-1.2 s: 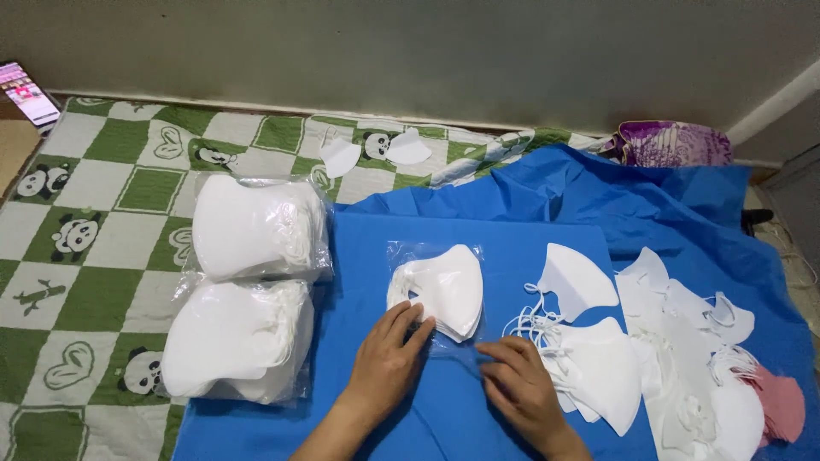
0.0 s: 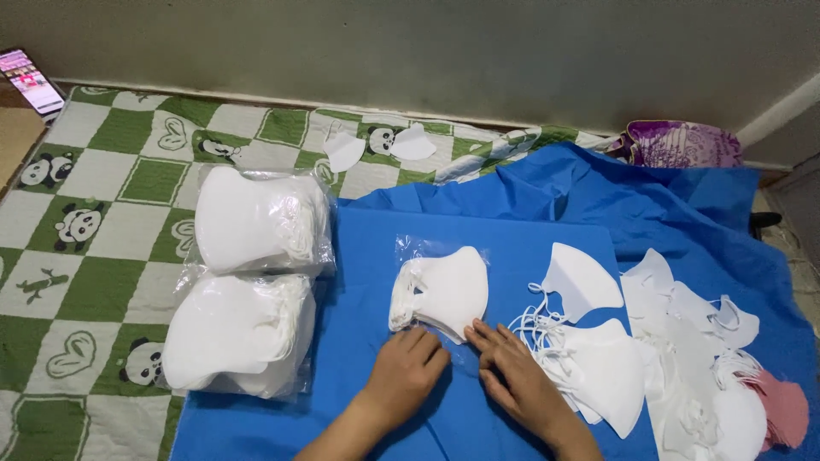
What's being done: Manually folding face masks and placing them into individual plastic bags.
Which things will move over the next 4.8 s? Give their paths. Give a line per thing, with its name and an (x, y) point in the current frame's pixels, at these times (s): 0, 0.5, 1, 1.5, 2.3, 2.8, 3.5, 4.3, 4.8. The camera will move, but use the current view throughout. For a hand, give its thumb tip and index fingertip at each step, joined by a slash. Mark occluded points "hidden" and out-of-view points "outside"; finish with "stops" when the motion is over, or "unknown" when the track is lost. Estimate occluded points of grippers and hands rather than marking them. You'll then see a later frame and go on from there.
small clear plastic bag of folded white masks: (441, 291) (431, 298) (425, 302) (430, 300) (433, 300) (429, 304) (427, 307) (428, 304) (436, 325)
left hand: (446, 362)/(443, 356) (442, 377)/(446, 369) (431, 385)/(442, 361) (410, 372)/(410, 362) (411, 393)/(416, 370) (382, 387)/(392, 361) (381, 355)/(380, 350) (384, 328)/(365, 308) (411, 331)/(401, 314)
right hand: (479, 374)/(483, 378) (467, 392)/(462, 368) (452, 386)/(442, 351) (446, 385)/(438, 361) (431, 381)/(416, 351) (485, 399)/(462, 369) (486, 347)/(482, 350) (474, 329)/(474, 327) (488, 353)/(489, 343)

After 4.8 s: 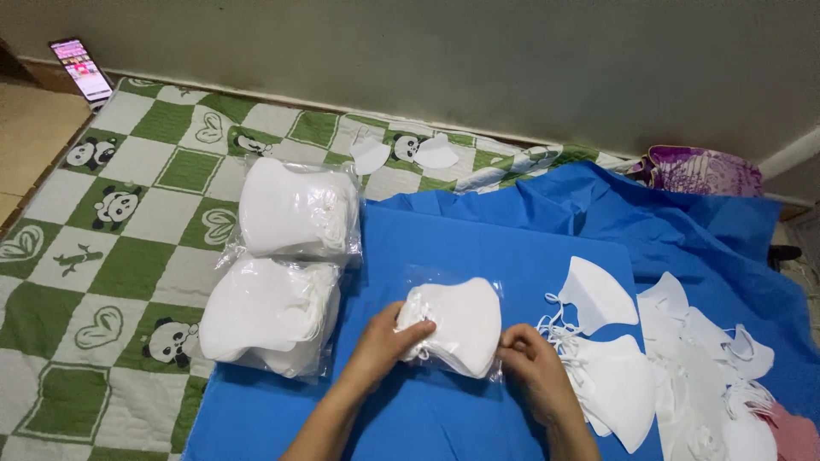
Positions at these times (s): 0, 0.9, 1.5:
small clear plastic bag of folded white masks: (452, 325) (459, 404) (447, 406)
left hand: (429, 328)/(418, 312) (435, 367)/(402, 293) (421, 429)/(411, 343)
right hand: (501, 357)/(503, 346) (493, 426)/(492, 347) (484, 409)/(468, 356)

